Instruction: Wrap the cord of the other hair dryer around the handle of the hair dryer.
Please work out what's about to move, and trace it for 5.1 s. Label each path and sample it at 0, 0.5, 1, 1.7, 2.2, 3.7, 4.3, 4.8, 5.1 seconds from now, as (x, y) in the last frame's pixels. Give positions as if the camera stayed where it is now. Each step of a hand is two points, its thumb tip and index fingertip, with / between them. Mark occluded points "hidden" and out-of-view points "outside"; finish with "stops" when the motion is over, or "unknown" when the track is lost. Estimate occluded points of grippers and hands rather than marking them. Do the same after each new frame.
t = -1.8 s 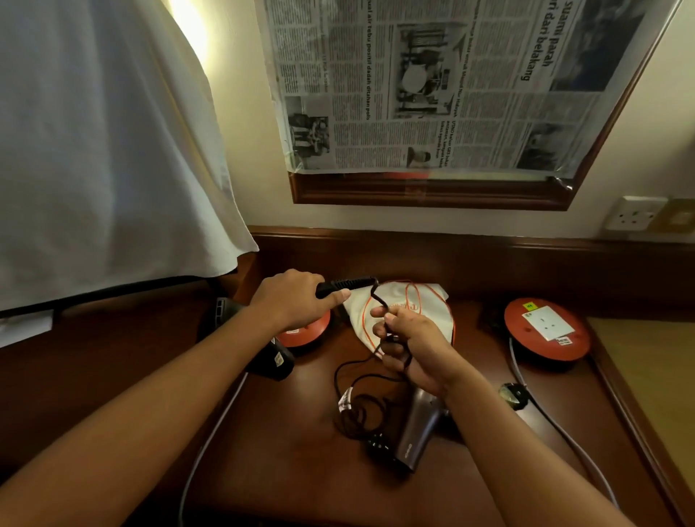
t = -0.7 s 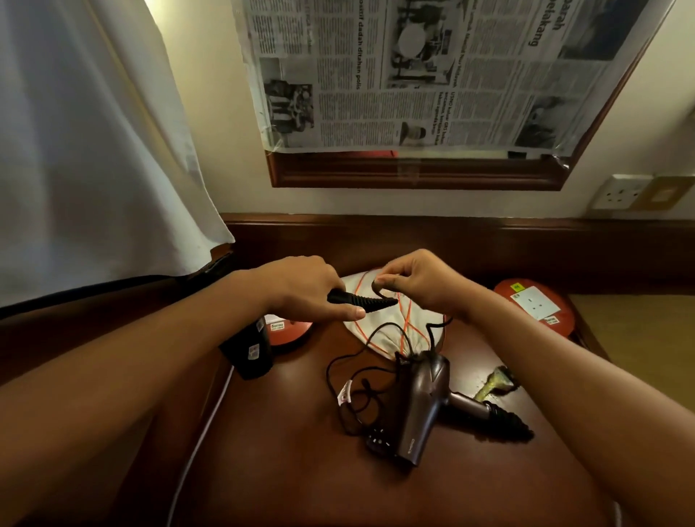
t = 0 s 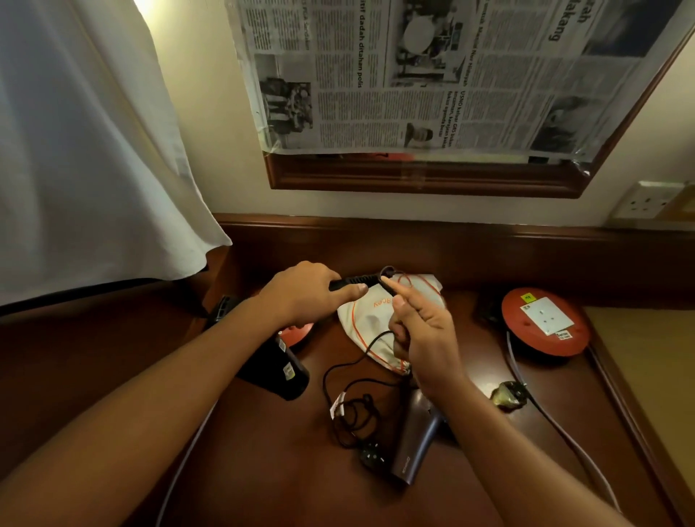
black hair dryer: (263, 350) (242, 356) (220, 331) (224, 345) (238, 346) (207, 346) (224, 348) (223, 350) (216, 349)
black power cord with plug: (365, 386) (364, 391) (360, 378) (354, 377) (355, 387) (363, 372) (353, 377) stops
left hand: (368, 284)/(329, 295) (356, 295)/(326, 309) (340, 313)/(319, 307) (340, 302)/(303, 311) (344, 283)/(313, 298) (346, 325)/(303, 322) (339, 286)/(298, 300) (340, 285)/(304, 301) (340, 276)/(306, 297)
right hand: (397, 298)/(384, 278) (380, 309)/(365, 339) (373, 297)/(374, 300) (359, 294)/(360, 290) (365, 322)/(353, 323) (366, 288)/(361, 286) (375, 308)/(358, 292) (356, 318)/(349, 341) (353, 306)/(333, 339)

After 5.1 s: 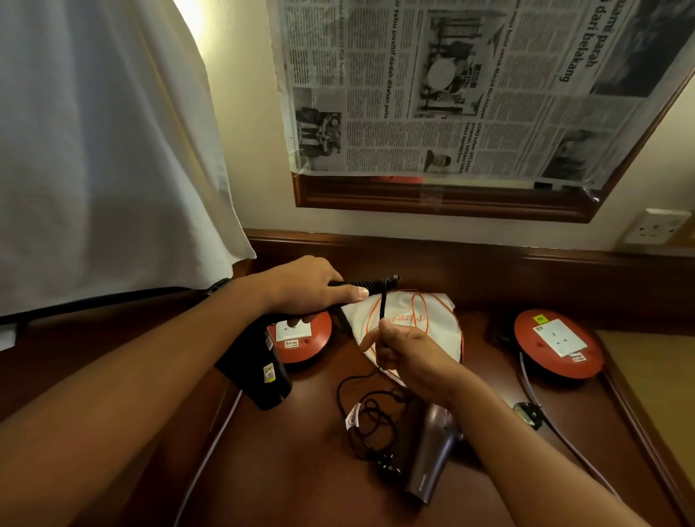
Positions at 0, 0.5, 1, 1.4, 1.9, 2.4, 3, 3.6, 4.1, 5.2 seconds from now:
black hair dryer: (252, 352) (238, 353) (228, 357) (230, 360) (240, 349) (240, 353) (228, 356) (224, 362) (237, 361) (236, 362)
black power cord with plug: (376, 387) (383, 384) (385, 366) (379, 374) (368, 384) (366, 386) (383, 379) (384, 357) (376, 367) (366, 365)
left hand: (368, 288)/(336, 307) (364, 308)/(338, 319) (356, 323)/(331, 319) (352, 308)/(310, 320) (353, 286)/(314, 301) (359, 287)/(320, 307) (355, 303)/(323, 317) (348, 319)/(317, 323) (349, 302)/(313, 315) (359, 305)/(326, 317)
right hand: (379, 317)/(359, 348) (387, 318)/(381, 321) (368, 286)/(369, 283) (368, 288)/(365, 288) (371, 327)/(355, 330) (370, 330)/(364, 361) (371, 307)/(373, 326) (367, 275)/(361, 274) (365, 304)/(358, 302) (356, 333)/(346, 354)

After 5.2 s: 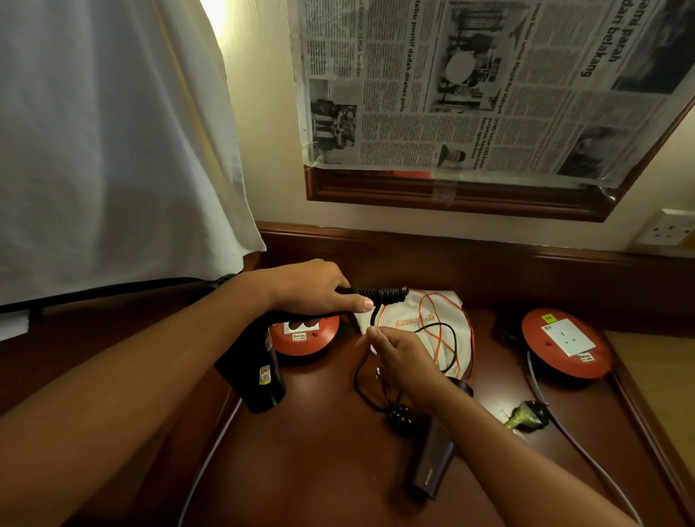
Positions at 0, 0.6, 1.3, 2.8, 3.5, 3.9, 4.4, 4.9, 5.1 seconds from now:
black hair dryer: (250, 352) (232, 354) (239, 363) (248, 356) (239, 360) (238, 363) (252, 370) (267, 379) (272, 383)
black power cord with plug: (378, 359) (394, 355) (389, 359) (376, 363) (399, 350) (396, 351) (383, 362) (380, 358) (387, 357)
left hand: (373, 298)/(339, 310) (357, 330)/(336, 325) (351, 333)/(330, 327) (351, 320)/(338, 316) (347, 329)/(337, 324) (343, 329)/(329, 325) (348, 334)/(332, 333) (364, 341)/(342, 342) (371, 340)/(347, 339)
right hand: (368, 327)/(358, 347) (376, 295)/(378, 304) (367, 304)/(372, 304) (360, 324)/(368, 347) (371, 272)/(377, 285) (370, 272)/(362, 272) (370, 309)/(363, 302) (375, 356)/(374, 362) (385, 345)/(368, 332)

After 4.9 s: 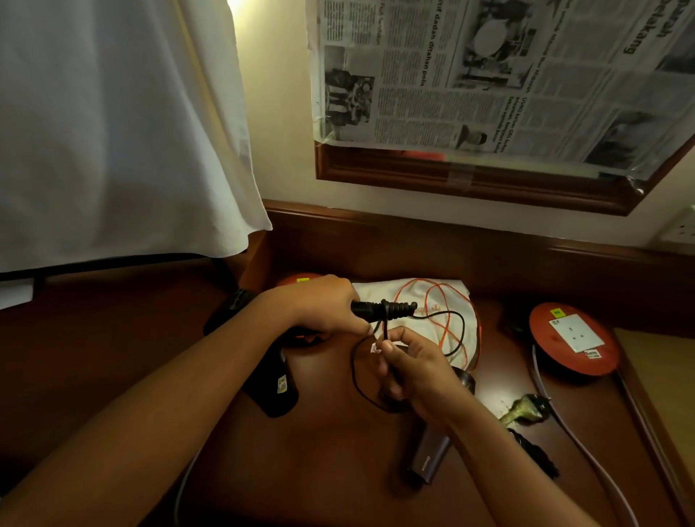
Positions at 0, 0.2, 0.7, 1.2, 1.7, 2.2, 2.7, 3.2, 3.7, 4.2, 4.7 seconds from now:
black hair dryer: (269, 361) (274, 365) (289, 355) (334, 315) (326, 302) (329, 307) (330, 319) (322, 298) (320, 299) (316, 303) (314, 305)
black power cord with plug: (386, 346) (393, 346) (395, 351) (403, 349) (401, 355) (429, 343) (435, 347) (429, 333) (415, 335) (426, 339) (430, 336)
left hand: (369, 327)/(346, 328) (377, 327)/(352, 325) (400, 324)/(378, 322) (302, 280)/(288, 258) (331, 309)/(288, 272) (324, 301)/(285, 269) (322, 311)/(288, 282) (313, 287)/(296, 265) (313, 289)/(300, 268) (316, 296)/(297, 266) (320, 301)/(296, 267)
right hand: (380, 343)/(379, 349) (392, 333)/(375, 319) (411, 283)/(382, 280) (455, 271)/(429, 275) (457, 286)/(435, 293) (444, 308)/(443, 326) (434, 339)/(413, 357) (424, 333)/(420, 366) (415, 317)/(432, 343) (424, 283)/(424, 295) (424, 266)/(420, 264)

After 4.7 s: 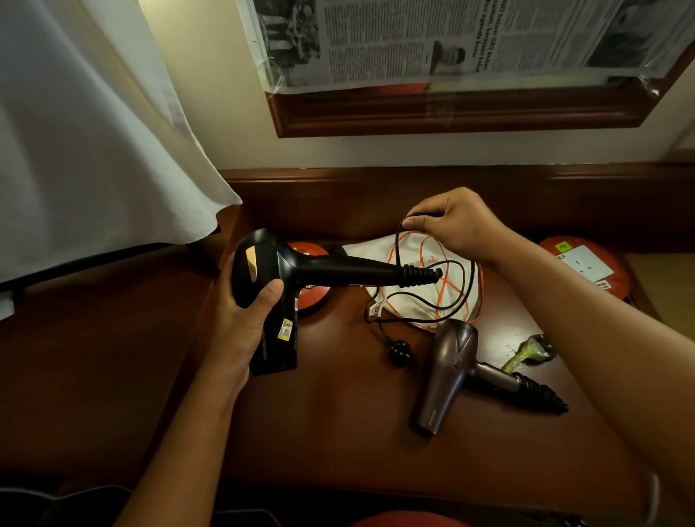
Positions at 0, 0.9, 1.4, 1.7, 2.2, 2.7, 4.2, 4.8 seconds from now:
black hair dryer: (285, 285) (287, 281) (293, 275) (293, 277) (289, 277) (274, 274) (287, 274) (298, 281)
black power cord with plug: (418, 298) (393, 302) (400, 291) (401, 292) (399, 290) (394, 282) (397, 286) (411, 291)
left hand: (289, 279)/(258, 245) (279, 275)/(236, 253) (279, 269)/(240, 250) (277, 269)/(245, 251) (273, 271)/(237, 252) (256, 266)/(238, 245) (278, 269)/(230, 244) (284, 276)/(242, 252)
right hand: (404, 222)/(399, 220) (394, 275)/(389, 257) (398, 296)/(382, 294) (398, 293)/(385, 311) (397, 295)/(383, 310) (389, 271)/(385, 290) (400, 260)/(386, 255) (406, 282)/(391, 291)

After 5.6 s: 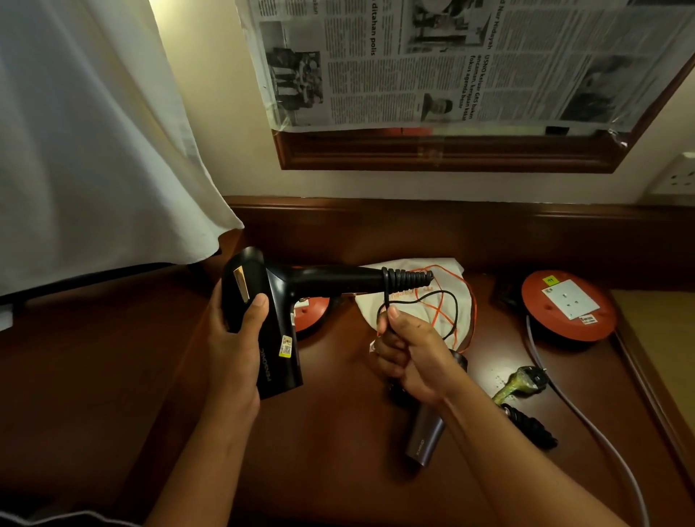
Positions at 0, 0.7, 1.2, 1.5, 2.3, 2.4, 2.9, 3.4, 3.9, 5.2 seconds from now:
black hair dryer: (280, 302) (271, 300) (270, 293) (269, 293) (269, 295) (271, 295) (277, 300) (278, 297) (273, 298) (263, 308)
black power cord with plug: (391, 313) (388, 309) (396, 323) (409, 317) (405, 311) (404, 319) (391, 314) (388, 314) (382, 316) (392, 320)
left hand: (266, 294)/(236, 270) (255, 294)/(234, 273) (257, 284)/(236, 258) (266, 285)/(236, 254) (266, 295)/(225, 258) (271, 294)/(227, 257) (270, 295)/(225, 269) (266, 292)/(223, 266) (261, 294)/(219, 267) (254, 301)/(232, 268)
right hand: (388, 307)/(379, 330) (378, 304)/(363, 317) (384, 284)/(376, 293) (393, 271)/(396, 281) (378, 251)/(377, 250) (380, 256)/(375, 255) (388, 298)/(372, 275) (382, 308)/(357, 330) (373, 320)/(363, 340) (378, 303)/(372, 317)

